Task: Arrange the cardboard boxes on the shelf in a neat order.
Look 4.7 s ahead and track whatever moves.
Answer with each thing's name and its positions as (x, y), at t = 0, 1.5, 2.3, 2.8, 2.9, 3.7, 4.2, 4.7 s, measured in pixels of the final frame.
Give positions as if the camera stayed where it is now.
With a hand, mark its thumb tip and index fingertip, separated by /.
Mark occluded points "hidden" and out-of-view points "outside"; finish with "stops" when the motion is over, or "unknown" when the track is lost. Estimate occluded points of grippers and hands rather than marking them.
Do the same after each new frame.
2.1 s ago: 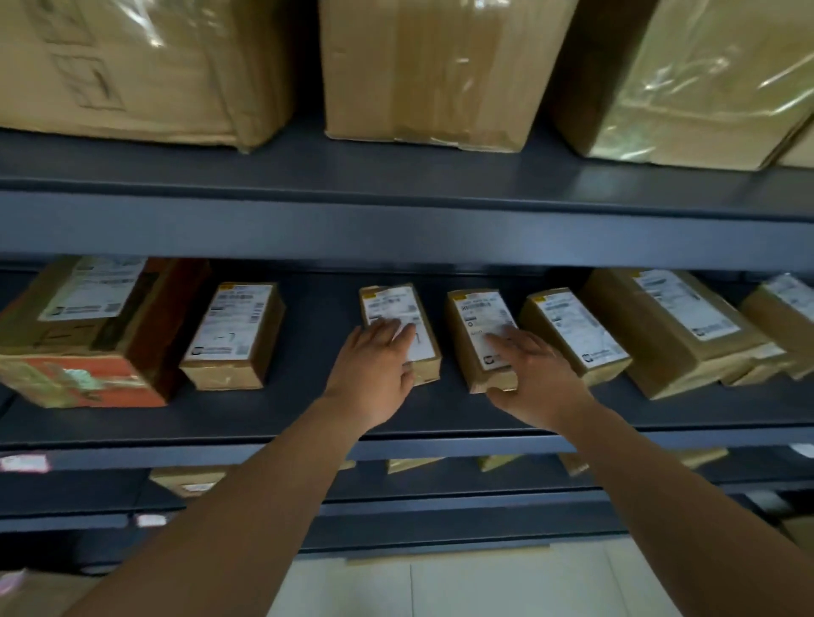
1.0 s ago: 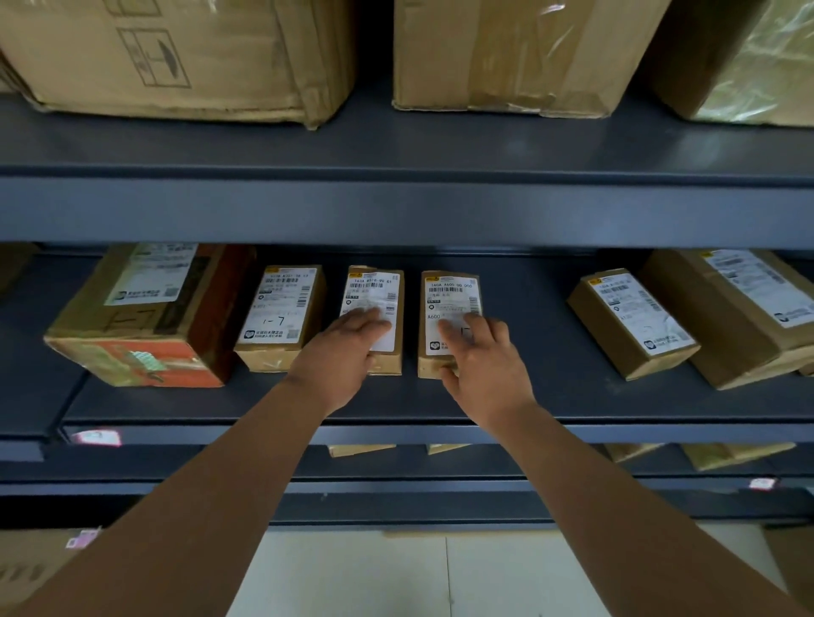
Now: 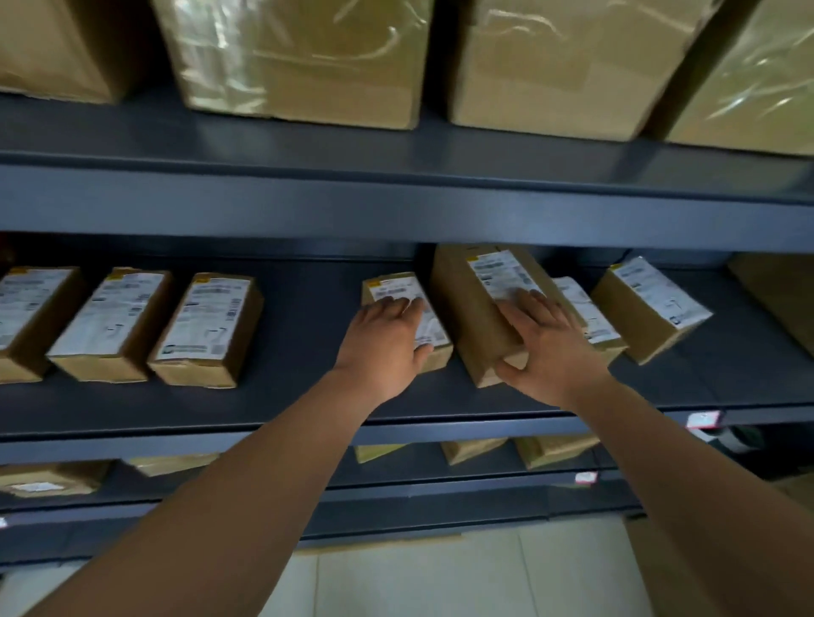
small labeled cardboard box: (407, 321) (297, 326) stops
large labeled cardboard box: (502, 312) (404, 315) (391, 318) stops
small flat labeled cardboard box: (590, 318) (590, 318) (603, 322) (564, 322) (549, 324) (493, 324) (497, 321) (496, 330)
small tall labeled cardboard box: (650, 308) (650, 308) (634, 305) (611, 313) (603, 315) (572, 317) (586, 319) (611, 322)
left hand: (431, 339)/(421, 291) (309, 362)/(323, 315) (611, 333)/(596, 299) (581, 352)/(592, 322) (556, 354)/(574, 323) (490, 356)/(514, 320) (492, 354)/(516, 318) (503, 389)/(490, 357)
right hand: (491, 362)/(498, 298) (357, 370)/(378, 300) (664, 347)/(662, 295) (661, 347)/(651, 302) (646, 346)/(636, 305) (583, 353)/(584, 317) (584, 345)/(581, 308) (560, 383)/(557, 349)

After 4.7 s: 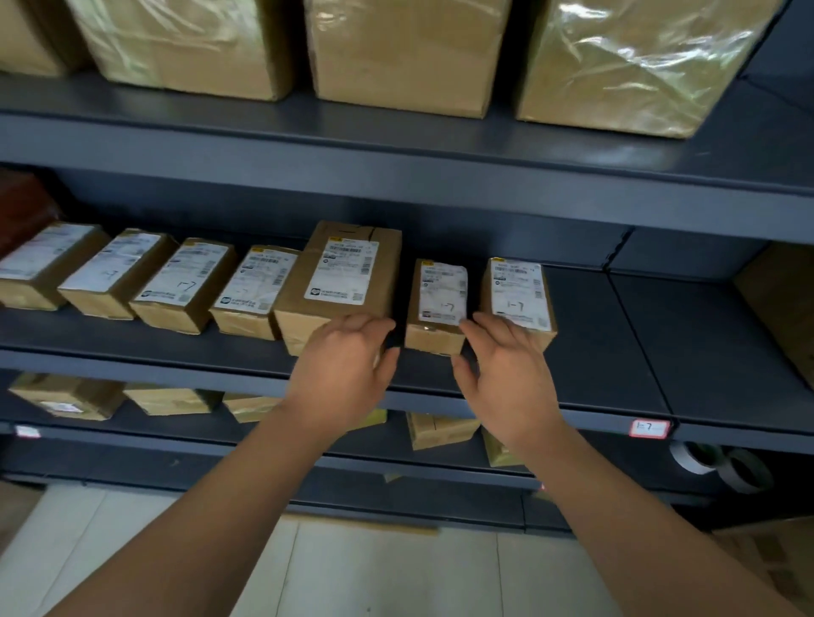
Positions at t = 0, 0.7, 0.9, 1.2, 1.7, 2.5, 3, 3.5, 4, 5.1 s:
long cardboard box with two labels: (66, 396) (66, 396) (66, 396) (66, 396) (74, 356) (77, 353) (86, 353) (86, 353) (86, 353) hidden
taped cardboard box with yellow-marked label: (172, 399) (172, 399) (172, 399) (172, 399) (178, 364) (168, 364) stops
taped cardboard box with white label: (252, 407) (252, 407) (252, 407) (252, 407) (252, 407) (252, 407) (252, 407) (256, 377) (236, 373) (234, 364)
yellow-taped cardboard box marked 1-8: (371, 417) (371, 417) (371, 417) (371, 417) (371, 417) (371, 417) (371, 417) (355, 380) (314, 379) (300, 379)
left hand: (392, 351)/(391, 323) (62, 484)/(74, 456) (60, 471)/(68, 443) (69, 438)/(69, 406) (65, 398)/(71, 372) (64, 401)/(64, 370) (199, 420)/(204, 390) (242, 401)/(258, 380) (202, 400)/(224, 379) (337, 430)/(344, 406)
right hand: (461, 357)/(466, 327) (124, 460)/(142, 434) (115, 465)/(124, 436) (127, 436)/(137, 409) (157, 395)/(162, 371) (128, 404)/(137, 369) (276, 424)/(287, 389) (333, 418)/(335, 389) (282, 409)/(285, 387) (400, 438)/(411, 413)

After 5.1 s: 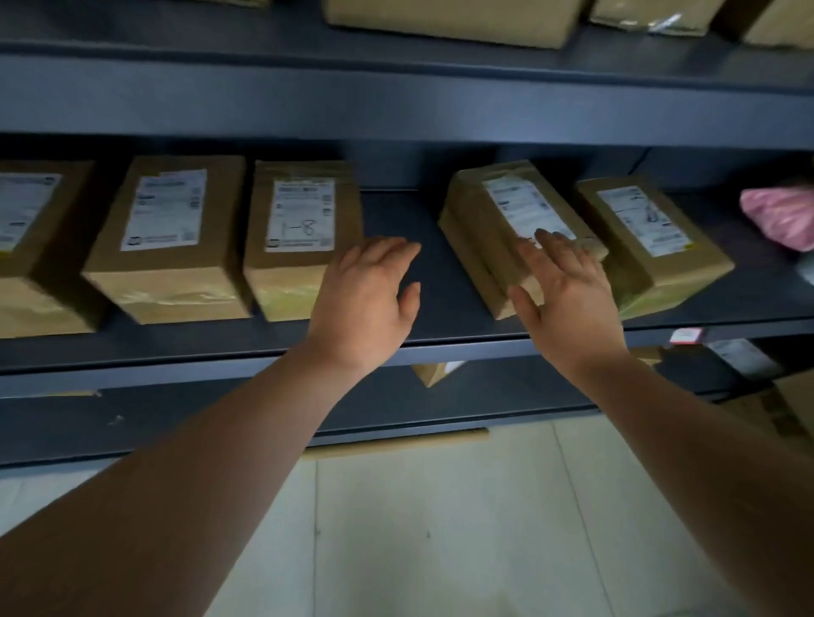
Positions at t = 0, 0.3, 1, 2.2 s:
taped cardboard box with white label: (515, 235) (532, 235) (484, 234) (438, 233)
cardboard box with large handwritten 8: (649, 243) (631, 242) (588, 243) (527, 238)
left hand: (411, 284)/(411, 244) (547, 282)/(541, 239) (508, 272)/(524, 234) (470, 280)/(480, 236)
right hand: (516, 283)/(525, 243) (640, 283)/(651, 242) (613, 286)/(620, 247) (540, 288)/(542, 246)

